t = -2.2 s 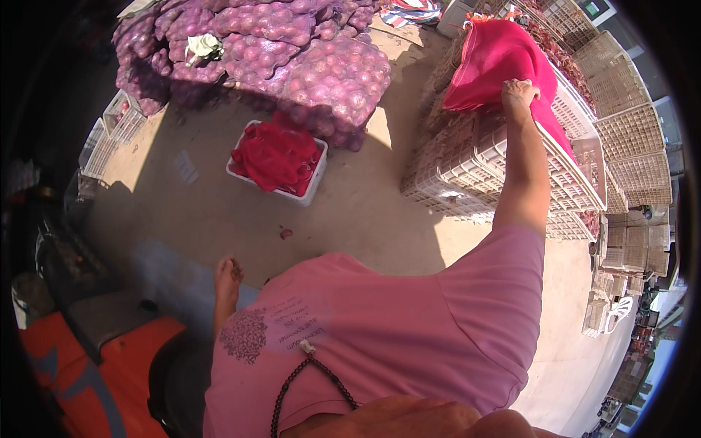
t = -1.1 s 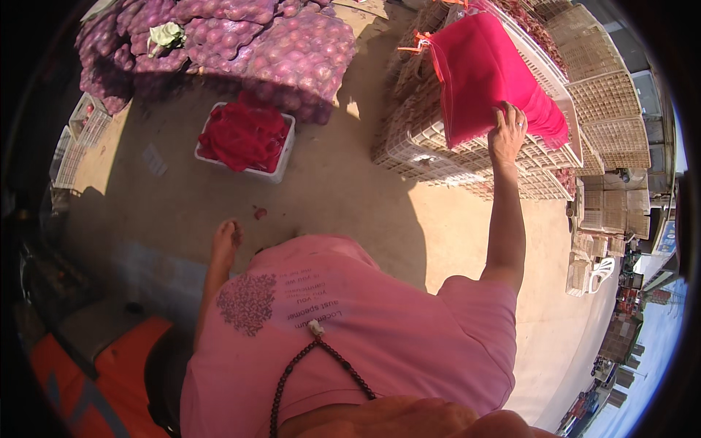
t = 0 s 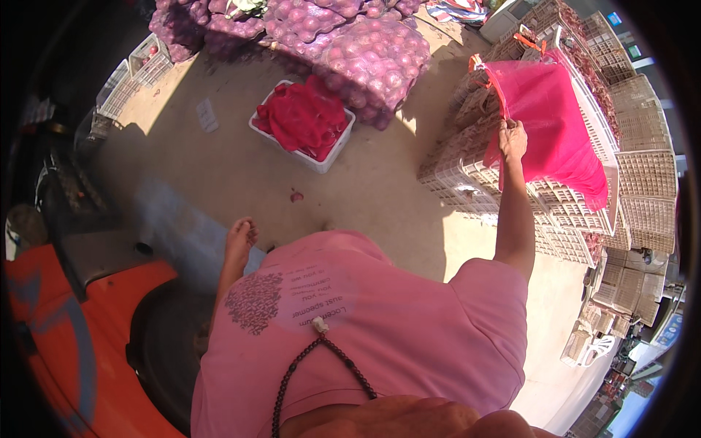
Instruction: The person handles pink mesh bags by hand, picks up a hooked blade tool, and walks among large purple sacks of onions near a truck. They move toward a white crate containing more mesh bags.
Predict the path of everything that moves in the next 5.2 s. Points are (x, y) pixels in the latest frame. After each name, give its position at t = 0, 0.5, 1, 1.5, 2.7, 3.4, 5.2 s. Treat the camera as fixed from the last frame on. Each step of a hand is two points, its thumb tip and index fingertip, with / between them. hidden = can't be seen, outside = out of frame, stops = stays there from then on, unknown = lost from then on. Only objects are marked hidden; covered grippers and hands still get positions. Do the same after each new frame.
pink mesh bag: (537, 115) (410, 164) (242, 221) (230, 234) (234, 220) (211, 225) (232, 216)
left hand: (246, 221)/(251, 218) (253, 206)/(245, 186) (212, 225)/(214, 218) (180, 247)/(178, 237) (171, 246)/(175, 238) (159, 246)/(156, 240) (210, 253)/(209, 244)
right hand: (502, 121)/(507, 121) (315, 178)/(309, 177) (267, 222)/(268, 215) (286, 195)/(285, 192) (310, 154)/(306, 160) (277, 182)/(271, 180) (287, 131)/(280, 135)

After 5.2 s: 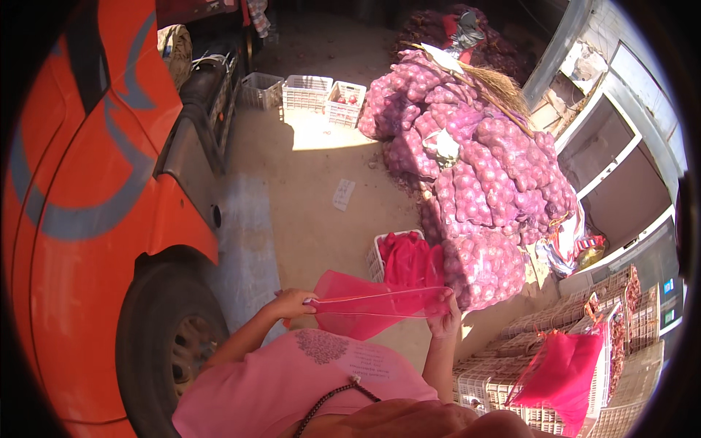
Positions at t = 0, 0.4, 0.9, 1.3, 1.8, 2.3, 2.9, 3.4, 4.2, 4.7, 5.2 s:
pink mesh bag: (367, 306) (325, 301) (329, 299) (324, 298) (323, 300) (343, 308) (340, 306) (322, 313) (328, 313) (335, 310) (322, 306)
left hand: (313, 306)/(315, 299) (264, 261)/(267, 257) (272, 256)/(275, 256) (270, 268)/(276, 266) (260, 263)/(262, 259) (281, 274)/(291, 278) (288, 283)/(292, 285) (266, 274)/(265, 267) (265, 278)/(265, 270) (285, 287)/(288, 300) (267, 273)/(268, 270)
right hand: (454, 294)/(449, 292) (388, 311)/(387, 319) (407, 305)/(401, 299) (400, 305)/(400, 299) (388, 312)/(387, 309) (423, 304)/(418, 300) (409, 310)/(409, 304) (378, 334)/(369, 325) (387, 318)/(379, 326) (405, 302)/(400, 299) (373, 326)/(372, 314)

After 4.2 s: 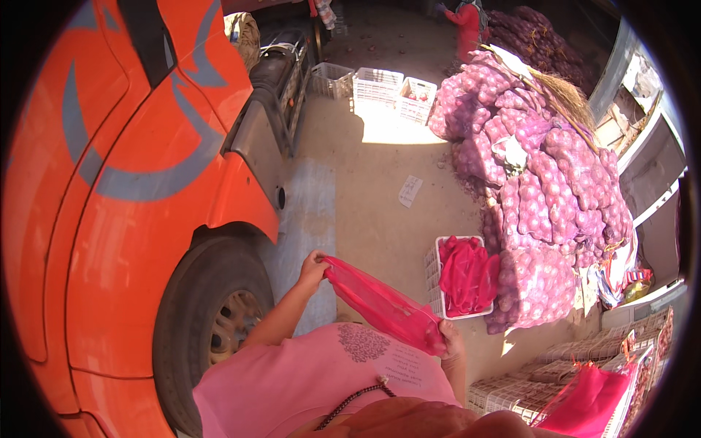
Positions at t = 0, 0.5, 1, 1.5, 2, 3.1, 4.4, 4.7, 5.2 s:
pink mesh bag: (383, 307) (391, 305) (379, 299) (399, 301) (381, 297) (386, 292) (390, 291) (378, 296) (382, 272)
left hand: (327, 263)/(328, 255) (346, 274)/(347, 288) (329, 259)/(330, 256) (356, 271)/(361, 281) (329, 257)/(330, 254) (342, 259)/(347, 253) (330, 244)/(349, 250) (331, 261)/(331, 254) (338, 260)/(341, 265)
right hand: (440, 321)/(431, 328) (460, 308)/(456, 304) (425, 327)/(426, 315) (469, 310)/(471, 301) (432, 324)/(433, 319) (449, 315)/(453, 307) (456, 300)/(450, 295) (418, 324)/(420, 315) (448, 270)/(446, 263)

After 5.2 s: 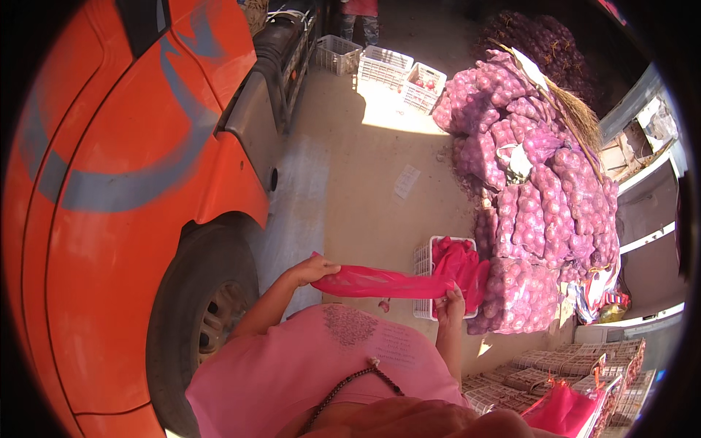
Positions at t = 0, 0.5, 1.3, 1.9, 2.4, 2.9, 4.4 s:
pink mesh bag: (383, 284) (357, 237) (355, 116) (384, 56) (373, 32) (392, 17) (405, 2)
left hand: (338, 268)/(339, 272) (313, 206)/(314, 202) (311, 116)/(311, 115) (350, 53)/(351, 51) (346, 26)/(349, 25) (378, 12)/(377, 15) outside
right hand: (450, 287)/(449, 279) (403, 263)/(404, 255) (389, 109)/(387, 112) (416, 52)/(413, 52) (394, 34)/(392, 39) (402, 19)/(402, 22) (419, 5)/(419, 6)

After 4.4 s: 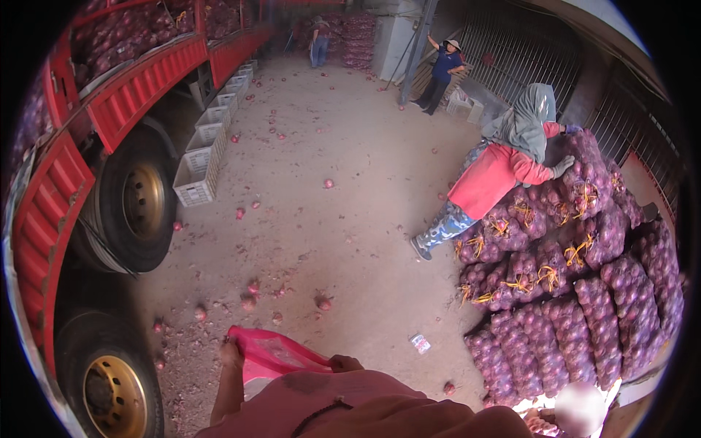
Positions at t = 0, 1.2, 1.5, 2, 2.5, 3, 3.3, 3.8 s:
pink mesh bag: (276, 356) (342, 126) (354, 107) (357, 91) (350, 74) (348, 58) (338, 53) (350, 54)
left hand: (237, 333)/(233, 327) (317, 116)/(320, 118) (332, 104)/(333, 106) (337, 95)/(339, 98) (339, 68)/(341, 70) (335, 55)/(337, 57) (325, 51)/(327, 52) (338, 55)/(338, 54)
right hand: (333, 366)/(332, 361) (369, 129)/(367, 133) (381, 104)/(377, 105) (368, 84)/(367, 84) (371, 78)/(369, 78) (359, 59)/(357, 59) (351, 54)/(350, 56) (361, 52)/(360, 53)

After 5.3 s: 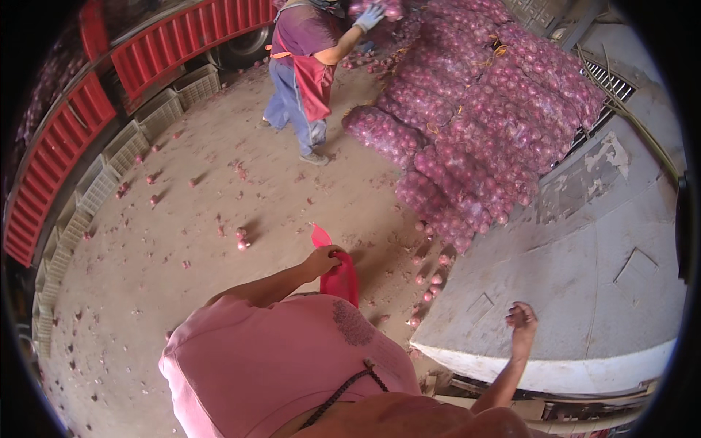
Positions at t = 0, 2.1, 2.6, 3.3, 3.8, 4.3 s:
pink mesh bag: (337, 272) (438, 231) (440, 236) (353, 280) (308, 302) (309, 318)
hooked knife with wooden handle: hidden hidden hidden (473, 106) (310, 207) (299, 221)
left hand: (340, 262)/(345, 254) (441, 228)/(441, 222) (445, 227)/(445, 221) (332, 294)/(328, 289) (303, 287)/(291, 284) (314, 311)/(306, 309)

